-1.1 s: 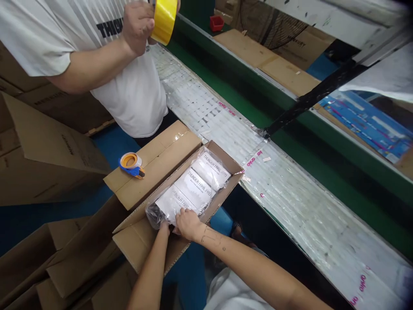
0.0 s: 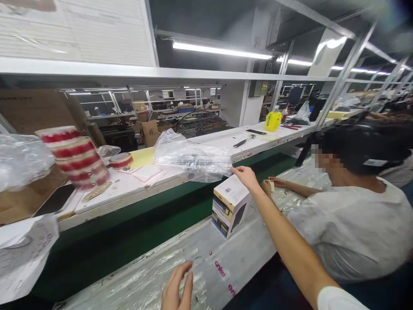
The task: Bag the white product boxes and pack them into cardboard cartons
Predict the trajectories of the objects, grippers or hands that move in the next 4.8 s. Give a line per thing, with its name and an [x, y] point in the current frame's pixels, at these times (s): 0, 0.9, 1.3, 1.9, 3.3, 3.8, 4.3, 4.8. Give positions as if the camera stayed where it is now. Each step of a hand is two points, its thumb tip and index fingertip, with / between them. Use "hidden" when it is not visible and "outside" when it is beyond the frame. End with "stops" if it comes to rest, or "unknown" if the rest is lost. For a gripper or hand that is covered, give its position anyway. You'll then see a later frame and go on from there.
clear plastic bag with caution print: [197, 160] [207, 130] [271, 107] [251, 207] [257, 293] [266, 247] [256, 234] [265, 259]
left hand: [190, 270]/[194, 263] [224, 162]/[231, 153] [223, 165]/[224, 157] [233, 187]/[231, 187] [202, 255]/[199, 255] [256, 223]/[252, 223] [256, 213]/[255, 214] [227, 214]/[223, 220]
right hand: [233, 166]/[235, 171] [223, 85]/[220, 92] [325, 47]/[333, 27] [318, 230]/[314, 225] unknown

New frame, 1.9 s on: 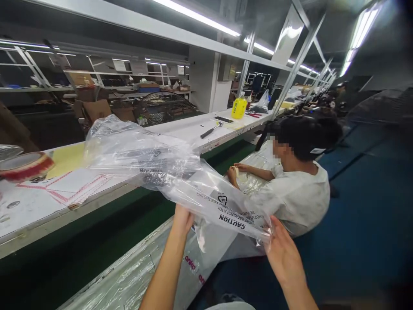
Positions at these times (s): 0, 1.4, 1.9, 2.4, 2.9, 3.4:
clear plastic bag with caution print: [216, 211] [222, 302] [231, 249] [221, 244] [229, 273] [219, 261]
left hand: [197, 193]/[195, 191] [164, 277]/[161, 275] [221, 227]/[217, 227] [221, 220]/[220, 221] [189, 231]/[184, 240] [152, 252]/[167, 241]

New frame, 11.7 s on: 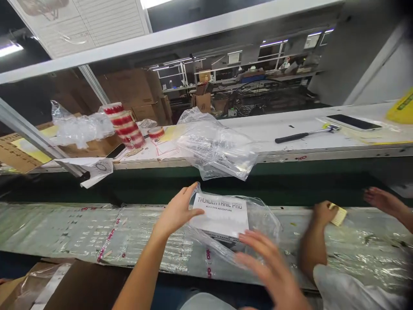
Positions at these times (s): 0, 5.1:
right hand: [238, 297]/[234, 252] [191, 299]/[190, 296]

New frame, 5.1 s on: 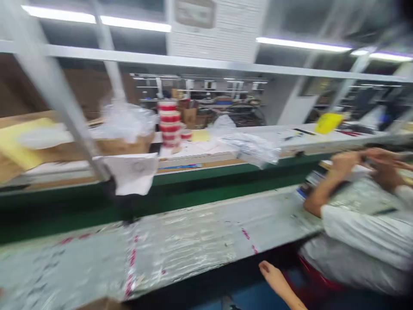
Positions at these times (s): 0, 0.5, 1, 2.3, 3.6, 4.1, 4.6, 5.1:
clear plastic bag with caution print: hidden hidden [248, 134] [254, 123] hidden hidden [294, 203] [277, 248]

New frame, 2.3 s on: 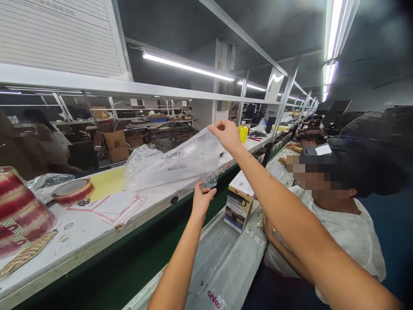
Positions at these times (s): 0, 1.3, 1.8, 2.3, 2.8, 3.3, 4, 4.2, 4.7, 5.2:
clear plastic bag with caution print: [179, 164] hidden hidden [254, 265] outside outside outside outside outside [261, 272]
left hand: [214, 188]/[205, 182] [203, 204]/[207, 199] unknown

